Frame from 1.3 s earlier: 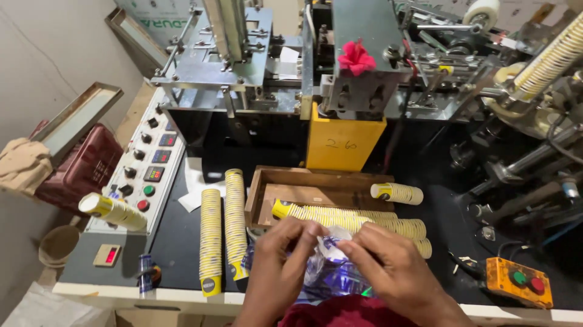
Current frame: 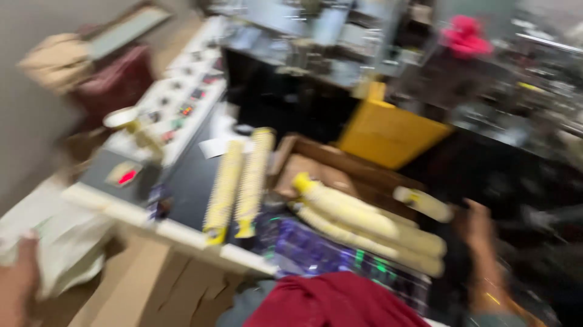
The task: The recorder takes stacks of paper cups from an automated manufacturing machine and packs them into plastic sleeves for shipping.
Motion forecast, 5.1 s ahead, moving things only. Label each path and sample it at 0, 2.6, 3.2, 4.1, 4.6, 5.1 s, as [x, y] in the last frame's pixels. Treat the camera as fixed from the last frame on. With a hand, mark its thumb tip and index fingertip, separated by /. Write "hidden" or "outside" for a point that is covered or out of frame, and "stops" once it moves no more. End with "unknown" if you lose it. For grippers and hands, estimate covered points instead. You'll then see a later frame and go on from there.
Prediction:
short yellow cup stack: [424, 203] [311, 161] hidden hidden hidden hidden
long yellow cup stack: hidden [369, 179] [358, 176] [335, 175] stops
clear plastic sleeve with blue print: hidden hidden hidden [330, 253] [340, 257] [365, 261]
left hand: [41, 239]/[15, 237] [275, 226]/[280, 215] [379, 193]/[382, 189] [310, 253]/[323, 244] [335, 267]/[335, 237] [325, 240]/[309, 244]
right hand: [461, 216]/[472, 205] [353, 183]/[354, 183] [412, 208]/[419, 195] [395, 287]/[403, 277] [394, 274]/[390, 269] [432, 258]/[429, 251]

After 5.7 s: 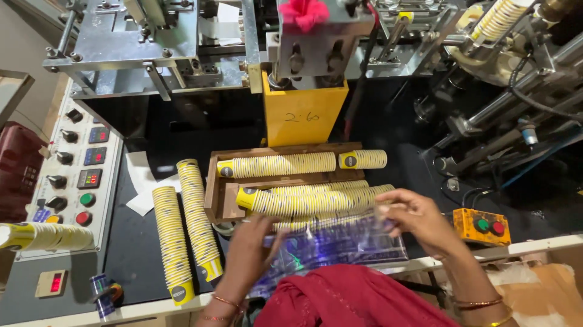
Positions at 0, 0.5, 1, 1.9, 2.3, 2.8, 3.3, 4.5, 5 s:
long yellow cup stack: [276, 164] [276, 164] [276, 164] [276, 164] [276, 164] [283, 160] [295, 182] [288, 213] [276, 243]
clear plastic sleeve with blue print: [323, 245] [296, 255] [289, 254] [295, 248] [297, 252] [262, 212] [262, 209] [199, 141] [254, 235]
left hand: [294, 237]/[283, 227] [293, 254]/[294, 243] [289, 254]/[284, 263] [313, 249]/[299, 260] [306, 235]/[303, 226] [232, 156]/[231, 162] [240, 175]/[240, 167] [237, 171]/[229, 154] [319, 295]/[317, 279]
right hand: [383, 210]/[377, 201] [315, 239]/[303, 219] [305, 246]/[293, 222] [314, 234]/[316, 230] [322, 231]/[322, 234] [333, 167]/[339, 162] [339, 180]/[341, 174] [279, 193]/[256, 165] [368, 289]/[340, 264]

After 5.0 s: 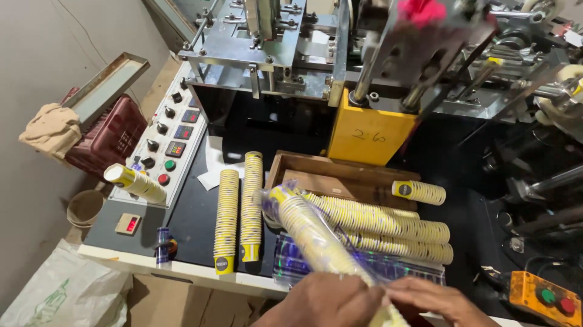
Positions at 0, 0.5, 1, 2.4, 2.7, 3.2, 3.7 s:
long yellow cup stack: [326, 254] [311, 255] [395, 251] [380, 244] [369, 256] [386, 285] [380, 281]
clear plastic sleeve with blue print: [314, 238] [312, 254] [411, 258] [377, 238] [364, 249] [382, 277] [376, 273]
left hand: [373, 307]/[376, 290] outside [366, 298]/[362, 238] [335, 238]/[336, 226] [356, 247]/[373, 242] [400, 292]/[399, 273] [369, 258]/[376, 242]
right hand: [413, 326]/[385, 294] [376, 277]/[356, 240] [461, 249]/[456, 245] [433, 233]/[437, 224] [435, 269]/[434, 250] [405, 250]/[395, 246] [390, 264]/[394, 229]

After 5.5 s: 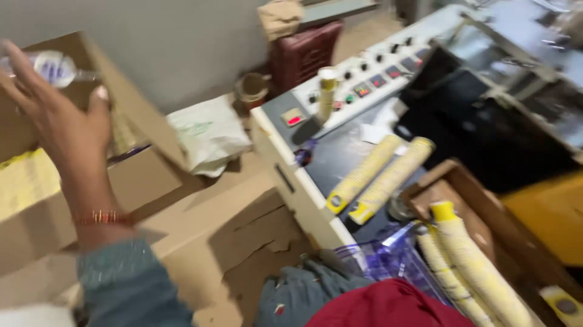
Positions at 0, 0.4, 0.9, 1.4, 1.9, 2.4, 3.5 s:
clear plastic sleeve with blue print: [387, 254] [366, 253] [388, 272] [435, 291] [419, 299] [407, 302] [417, 314]
left hand: [128, 109]/[68, 76] [357, 257]/[338, 231] [390, 248]/[402, 239] [468, 285]/[452, 285] [480, 292]/[456, 288] [475, 317]/[463, 312] outside
right hand: [561, 299]/[560, 305] [500, 306]/[502, 299] [453, 290]/[457, 278] outside/[538, 293] [497, 316]/[513, 276] [512, 318]/[507, 308] outside

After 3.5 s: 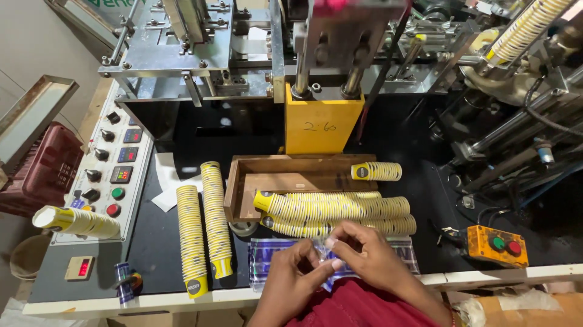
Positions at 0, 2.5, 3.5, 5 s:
clear plastic sleeve with blue print: [324, 259] hidden hidden [329, 246]
long yellow cup stack: [524, 29] [500, 77] [290, 179] [300, 179]
curved yellow cup stack: [332, 208] [332, 208] [324, 215] [310, 207]
left hand: [333, 265]/[315, 271] [260, 253]/[259, 248] [310, 239]/[313, 240] [344, 205]/[351, 196]
right hand: [333, 247]/[335, 247] [461, 86]/[465, 78] [367, 234]/[363, 205] [361, 189]/[360, 167]

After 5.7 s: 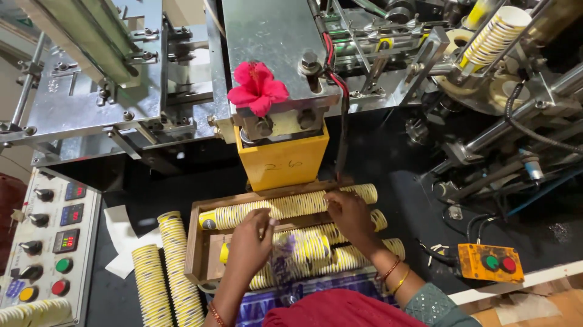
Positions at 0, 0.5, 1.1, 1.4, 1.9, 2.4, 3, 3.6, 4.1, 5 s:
clear plastic sleeve with blue print: [290, 256] [258, 264] [260, 270] [241, 299] [171, 268] [222, 323] outside outside outside outside
long yellow cup stack: [273, 209] [265, 213] [317, 265] [288, 296] [275, 325] outside outside outside outside outside
short yellow cup stack: [357, 194] [345, 205] stops
left hand: [274, 220]/[270, 215] [209, 230]/[206, 229] [253, 237]/[255, 232] [243, 260]/[242, 251] [143, 263]/[140, 231] outside outside outside outside outside
right hand: [328, 204]/[328, 196] [321, 213]/[323, 209] [303, 256]/[299, 210] [265, 288]/[241, 223] outside/[213, 267] outside/[339, 316] outside outside outside outside

